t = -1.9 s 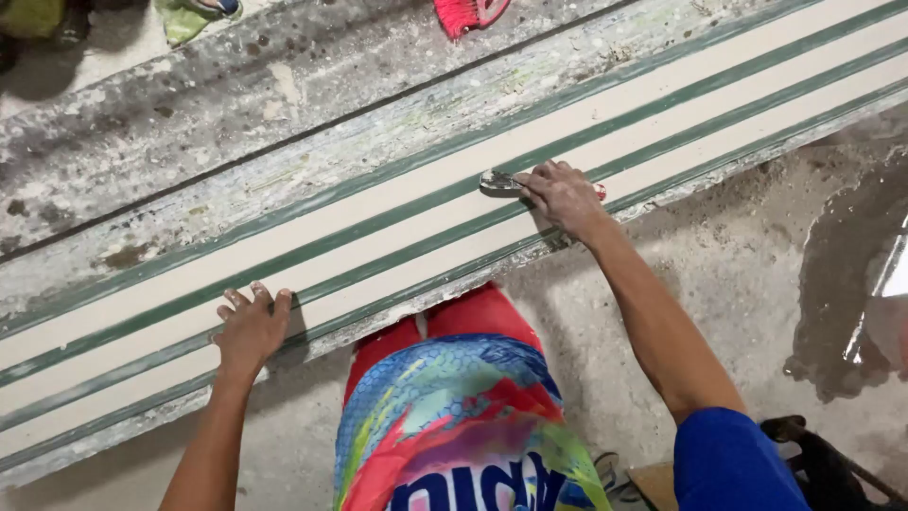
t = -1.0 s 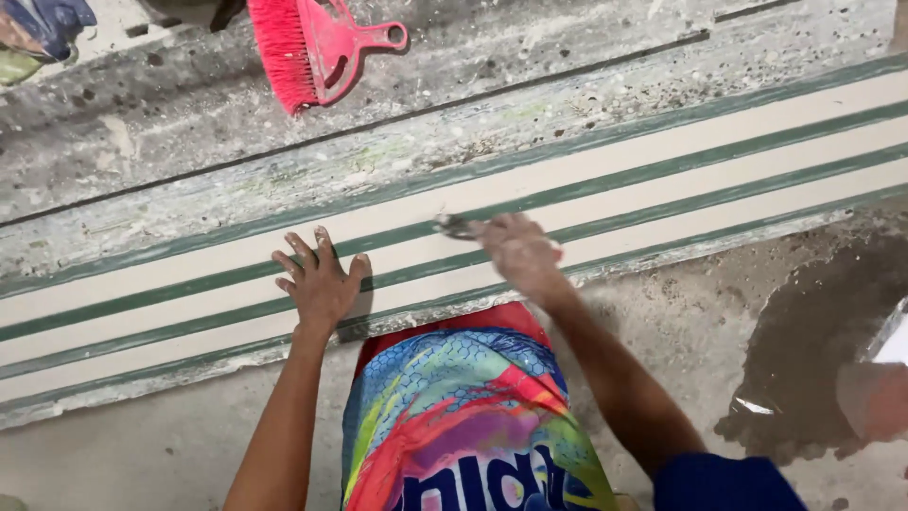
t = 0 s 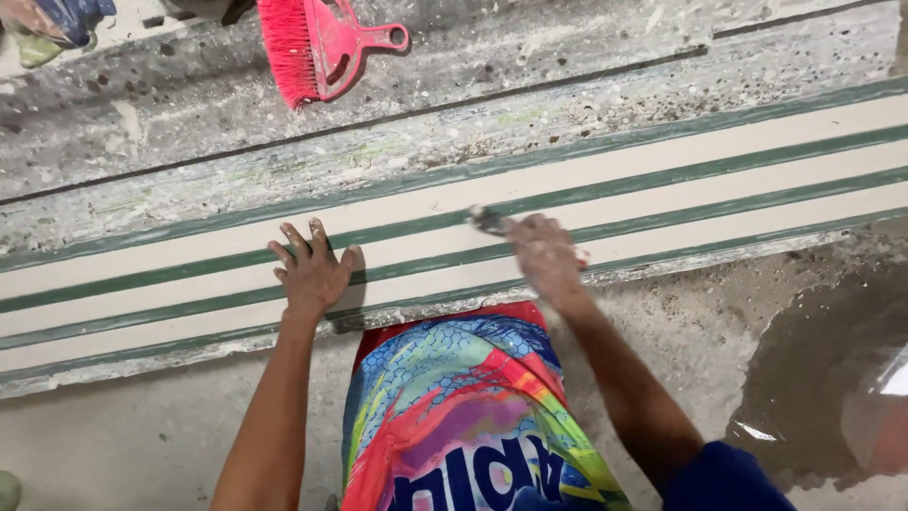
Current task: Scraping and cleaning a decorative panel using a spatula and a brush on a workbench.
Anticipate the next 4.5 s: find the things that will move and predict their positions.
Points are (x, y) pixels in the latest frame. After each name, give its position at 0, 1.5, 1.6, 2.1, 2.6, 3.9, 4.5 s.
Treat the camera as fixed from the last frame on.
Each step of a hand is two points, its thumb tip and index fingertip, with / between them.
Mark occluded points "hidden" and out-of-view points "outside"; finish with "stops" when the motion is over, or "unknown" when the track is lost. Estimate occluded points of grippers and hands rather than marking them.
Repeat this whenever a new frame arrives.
metal spatula with red handle: (498, 224) (190, 317) (136, 331) (147, 325) (137, 319) (22, 351) outside
left hand: (354, 248)/(315, 225) (110, 447)/(109, 440) (82, 441)/(74, 432) (23, 397)/outside (72, 357)/(8, 350) (88, 360)/(19, 342) (72, 363)/(9, 351)
right hand: (513, 230)/(507, 230) (207, 330)/(194, 316) (149, 339)/(137, 331) (163, 339)/(149, 326) (152, 335)/(143, 320) (33, 366)/(34, 348) outside

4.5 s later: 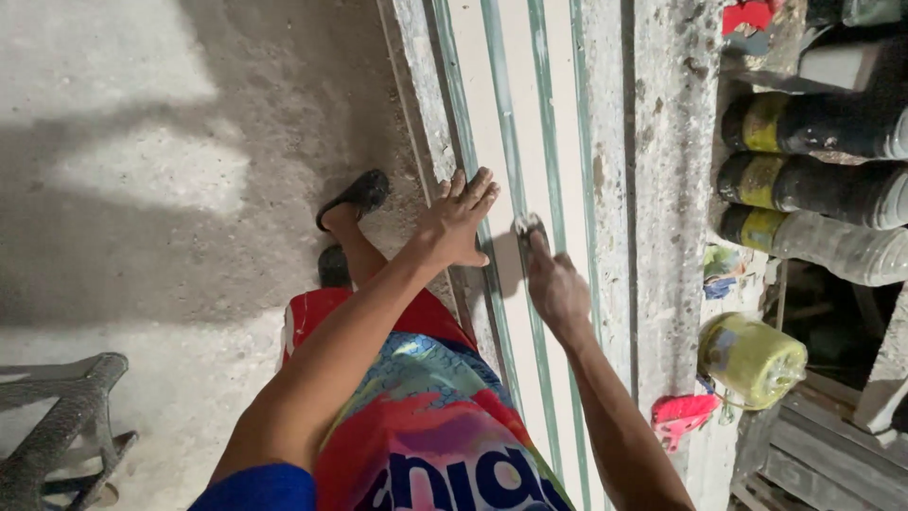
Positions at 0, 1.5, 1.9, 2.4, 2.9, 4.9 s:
metal spatula with red handle: (533, 234) (512, 35) (513, 48) (513, 71) (523, 130) hidden
left hand: (485, 256)/(496, 185) (471, 234)/(479, 193) outside outside outside unknown
right hand: (529, 261)/(527, 232) (500, 51)/(503, 37) (506, 67)/(506, 50) (506, 99)/(510, 76) (517, 158)/(520, 133) outside

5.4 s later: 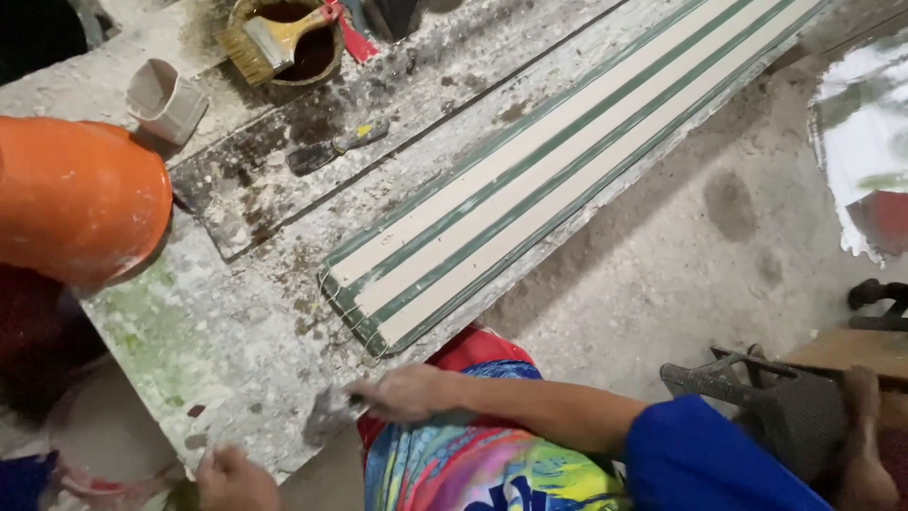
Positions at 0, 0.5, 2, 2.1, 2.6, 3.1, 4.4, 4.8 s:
metal spatula with red handle: (348, 399) (425, 313) (539, 225) (581, 190) (550, 211) (534, 223) (590, 174) (612, 127)
left hand: (226, 441)/(242, 438) (378, 323)/(365, 304) (407, 288)/(385, 264) (420, 280)/(390, 254) (436, 272)/(390, 264) (431, 277)/(383, 273) (436, 264)/(387, 263) (537, 235)/(522, 211)
right hand: (376, 408)/(352, 388) (446, 330)/(439, 315) (554, 235)/(554, 226) (581, 214)/(583, 205) (570, 221)/(562, 211) (557, 228)/(549, 223) (604, 190)/(605, 183) (612, 142)/(618, 130)

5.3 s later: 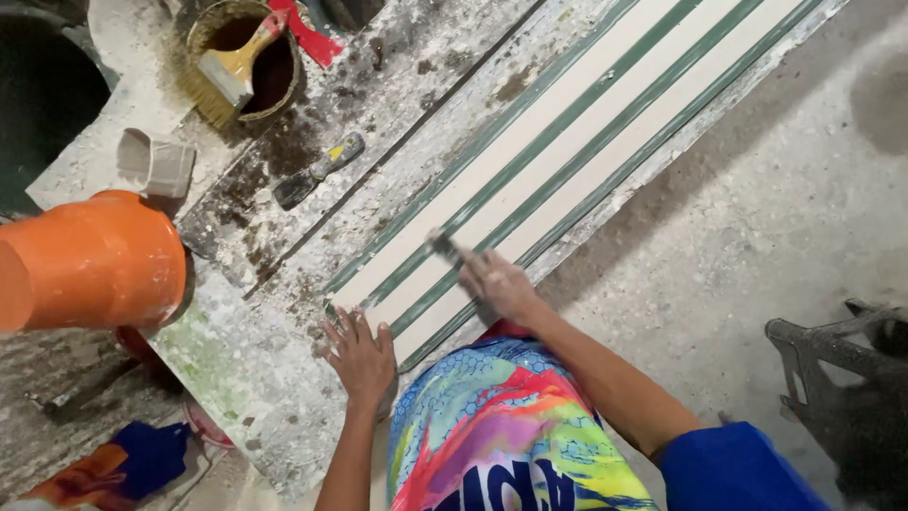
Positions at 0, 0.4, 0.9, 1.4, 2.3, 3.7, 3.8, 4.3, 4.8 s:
metal spatula with red handle: (447, 248) (443, 256) (462, 247) (415, 287) (399, 305) (388, 305) (415, 278) (448, 247) (459, 245)
left hand: (383, 327)/(357, 309) (373, 332)/(355, 315) (352, 332)/(342, 321) (340, 334)/(323, 315) (344, 331)/(327, 308) (347, 329)/(324, 309) (346, 329)/(323, 309) (345, 326)/(328, 306) (352, 328)/(332, 306)
right hand: (467, 269)/(467, 244) (457, 269)/(463, 249) (461, 276)/(467, 252) (411, 321)/(417, 296) (396, 332)/(403, 314) (392, 326)/(402, 313) (407, 311)/(416, 298) (443, 278)/(454, 265) (470, 268)/(476, 250)

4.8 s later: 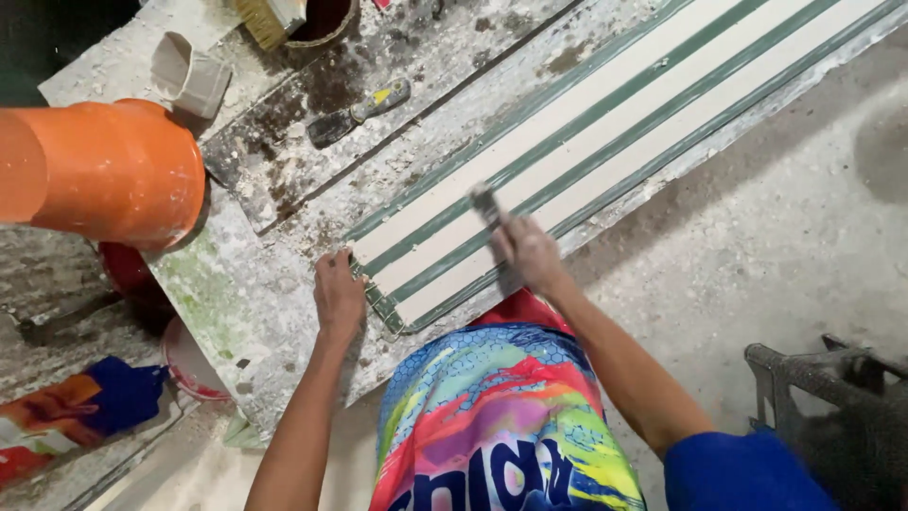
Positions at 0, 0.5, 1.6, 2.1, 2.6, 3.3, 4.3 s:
metal spatula with red handle: (490, 209) (488, 211) (552, 169) (629, 116) (818, 155) (720, 232) (668, 187)
left hand: (366, 281)/(349, 256) (426, 264)/(422, 251) (488, 226)/(464, 196) (512, 209)/(488, 178) (387, 219)/(347, 221) (474, 224)/(466, 234) (494, 253)/(485, 226)
right hand: (497, 233)/(505, 216) (506, 230)/(508, 206) (571, 183)/(572, 167) (644, 131)/(650, 117) (803, 156)/(793, 165) (710, 240)/(707, 244) (657, 214)/(670, 197)

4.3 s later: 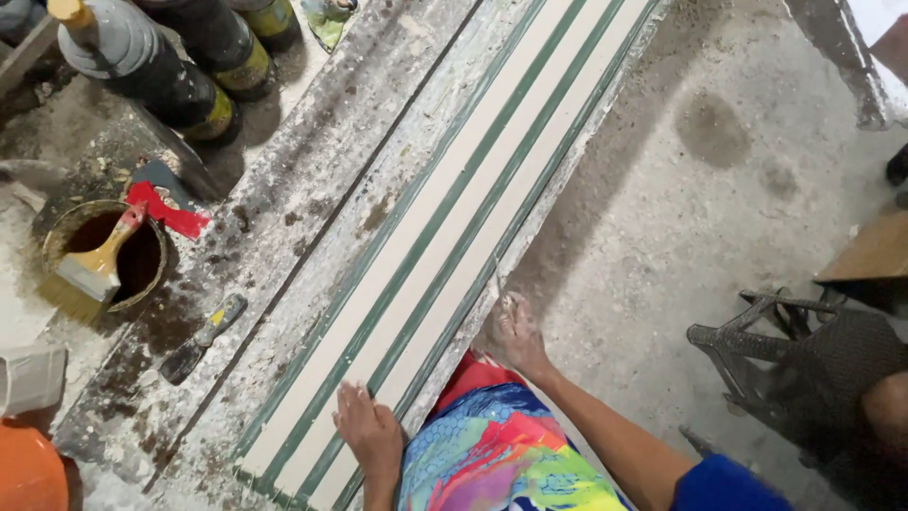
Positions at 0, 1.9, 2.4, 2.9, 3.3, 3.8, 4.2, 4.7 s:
metal spatula with red handle: (501, 288) (619, 81) (607, 91) (617, 121) (602, 63) (457, 127) (439, 156) (416, 206)
long green and white striped panel: (447, 241) (504, 151) (495, 153) (505, 165) (517, 185) (500, 201) (494, 234) (494, 234)
left hand: (379, 408)/(362, 386) (431, 320)/(454, 334) unknown
right hand: (500, 316)/(508, 294) (615, 57)/(610, 73) (609, 59)/(601, 89) (613, 92)/(611, 117) (608, 96)/(604, 78) (481, 112)/(464, 121) (457, 146)/(448, 148) (439, 193)/(434, 193)

